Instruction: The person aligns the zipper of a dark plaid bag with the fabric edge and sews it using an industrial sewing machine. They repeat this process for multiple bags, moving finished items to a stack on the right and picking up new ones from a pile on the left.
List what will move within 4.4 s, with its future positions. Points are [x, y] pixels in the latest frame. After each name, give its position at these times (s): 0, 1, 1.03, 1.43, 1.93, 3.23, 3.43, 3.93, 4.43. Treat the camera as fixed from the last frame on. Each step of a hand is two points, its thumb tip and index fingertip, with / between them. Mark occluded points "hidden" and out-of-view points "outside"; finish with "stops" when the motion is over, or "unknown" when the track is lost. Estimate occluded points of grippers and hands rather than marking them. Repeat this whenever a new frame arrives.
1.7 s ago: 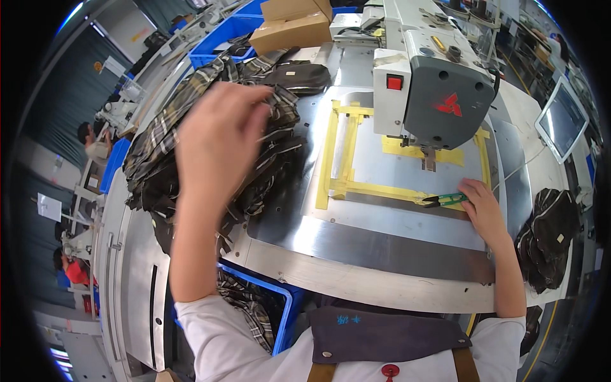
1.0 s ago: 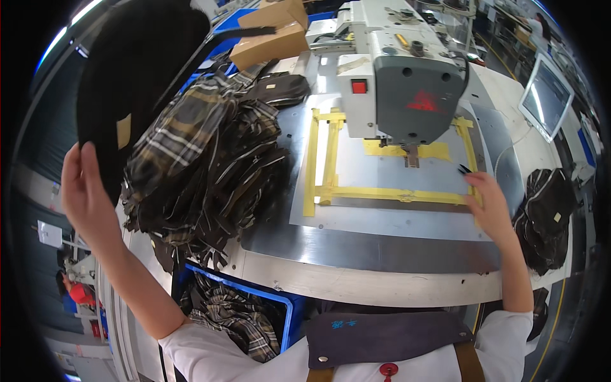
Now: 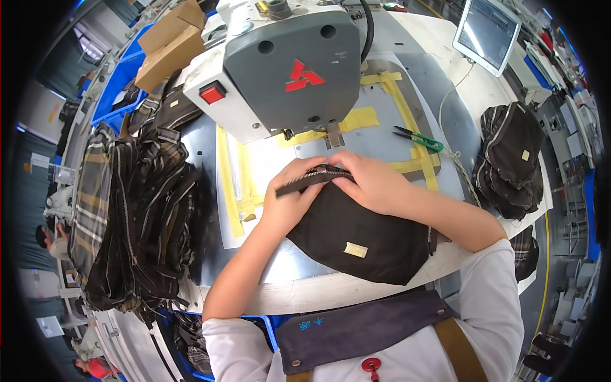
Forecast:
dark zippered bag with yellow label: [361, 229] [316, 241] [316, 240] [319, 244] stops
left hand: [322, 182]/[322, 164] [315, 183]/[315, 174] [316, 184]/[315, 176] [317, 193]/[316, 184] [323, 194]/[323, 187] [326, 193]/[324, 186] [324, 185]/[321, 179] [313, 185]/[314, 178] [317, 188]/[320, 180]
right hand: [335, 181]/[337, 171] [334, 177]/[331, 173] [333, 177]/[331, 173] [335, 189]/[333, 183] [336, 195]/[336, 186] [332, 178]/[333, 177] [332, 179]/[333, 177] stops

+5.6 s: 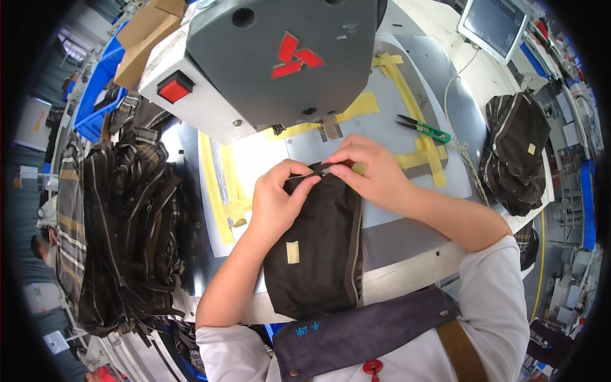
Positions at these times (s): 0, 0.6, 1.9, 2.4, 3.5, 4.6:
dark zippered bag with yellow label: [316, 244] [317, 248] [318, 250] [318, 251] [327, 242] [328, 245]
left hand: [314, 180]/[305, 173] [319, 187]/[317, 179] [318, 183]/[312, 176] [320, 186]/[315, 180] [309, 172]/[306, 170] [315, 172]/[311, 170]
right hand: [334, 169]/[333, 164] [334, 182]/[333, 176] [330, 178]/[331, 179] [329, 177]/[330, 174] [329, 176]/[334, 170] [334, 175]/[338, 168]

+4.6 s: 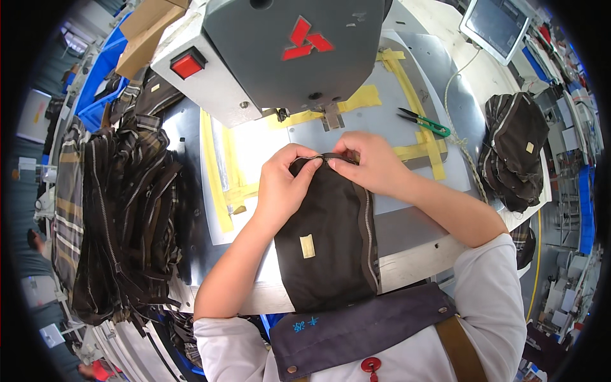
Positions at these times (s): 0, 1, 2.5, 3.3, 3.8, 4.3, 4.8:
dark zippered bag with yellow label: [327, 234] [350, 207] stops
left hand: [316, 161]/[311, 159] [321, 134]/[313, 133] [321, 118]/[311, 117] [333, 156]/[326, 129] [331, 163]/[324, 136] stops
right hand: [334, 164]/[338, 158] [342, 127]/[340, 119] [349, 136]/[333, 128] [346, 126]/[340, 119] [343, 124]/[343, 119] [345, 121]/[342, 120] [346, 128]/[340, 124]

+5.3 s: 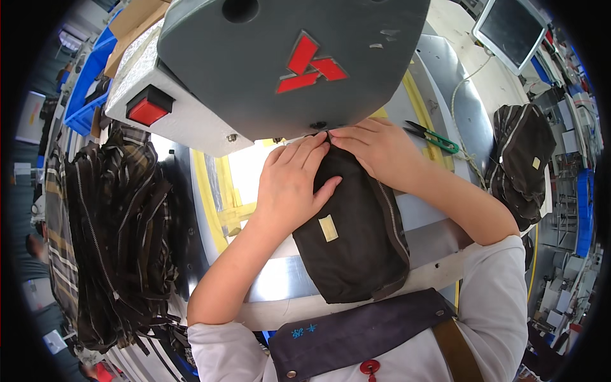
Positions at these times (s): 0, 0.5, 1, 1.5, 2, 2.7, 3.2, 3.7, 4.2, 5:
dark zippered bag with yellow label: [352, 225] [352, 225] [351, 223] [349, 214] [351, 220] [355, 218] [353, 214] [349, 207] [343, 213] [341, 265]
green thread snips: [435, 138] [435, 138] [435, 138] [435, 138] [435, 138] [435, 138] [435, 138] [435, 138] [435, 138] [416, 139]
left hand: [332, 179]/[325, 148] [325, 178]/[322, 146] [324, 176]/[321, 145] [321, 167]/[317, 139] [324, 168]/[321, 138] [333, 172]/[325, 147] [330, 167]/[324, 144] [325, 159]/[318, 138] [315, 155]/[308, 142] [335, 214]/[328, 206]

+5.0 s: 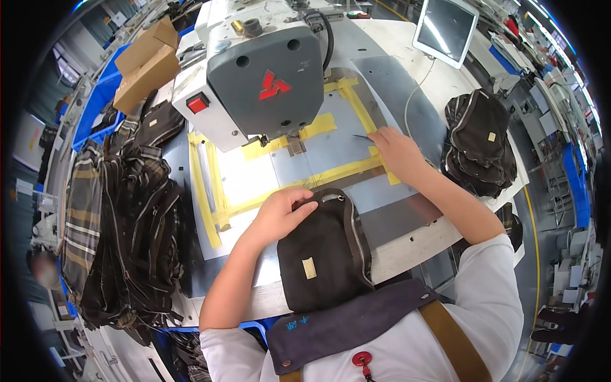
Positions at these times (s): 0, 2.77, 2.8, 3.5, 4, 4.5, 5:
dark zippered bag with yellow label: [325, 250] [337, 226] [338, 228] [335, 232] [336, 233] stops
green thread snips: [372, 139] [388, 126] stops
left hand: [313, 205]/[308, 201] [303, 179]/[299, 171] [302, 179]/[299, 171] [302, 181]/[300, 178] [302, 183]/[300, 180] stops
right hand: [376, 149]/[372, 138] [317, 171]/[316, 161] [317, 171]/[316, 162] [311, 171]/[308, 169] [310, 173]/[308, 170] [312, 179]/[311, 175] [318, 190]/[314, 185]

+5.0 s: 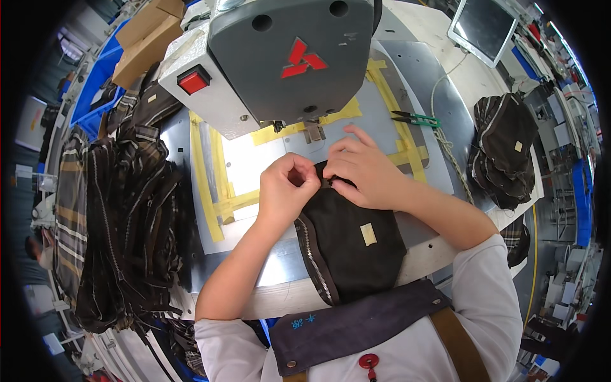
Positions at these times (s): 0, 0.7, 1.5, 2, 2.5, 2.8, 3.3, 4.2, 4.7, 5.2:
left hand: [314, 176]/[311, 172] [317, 170]/[312, 163] [324, 183]/[325, 178] [313, 179]/[309, 173] [318, 181]/[318, 173] [325, 178]/[317, 176] [324, 179]/[318, 173] [318, 183]/[311, 181] [315, 185]/[316, 173] [325, 184]/[310, 185]
right hand: [335, 186]/[333, 179] [333, 172]/[337, 170] [330, 169]/[330, 165] [336, 180]/[335, 175] [331, 182]/[332, 178] [333, 177]/[333, 168] [333, 177]/[340, 169] [330, 176]/[332, 171] [338, 185]/[340, 183] [329, 179]/[333, 171]

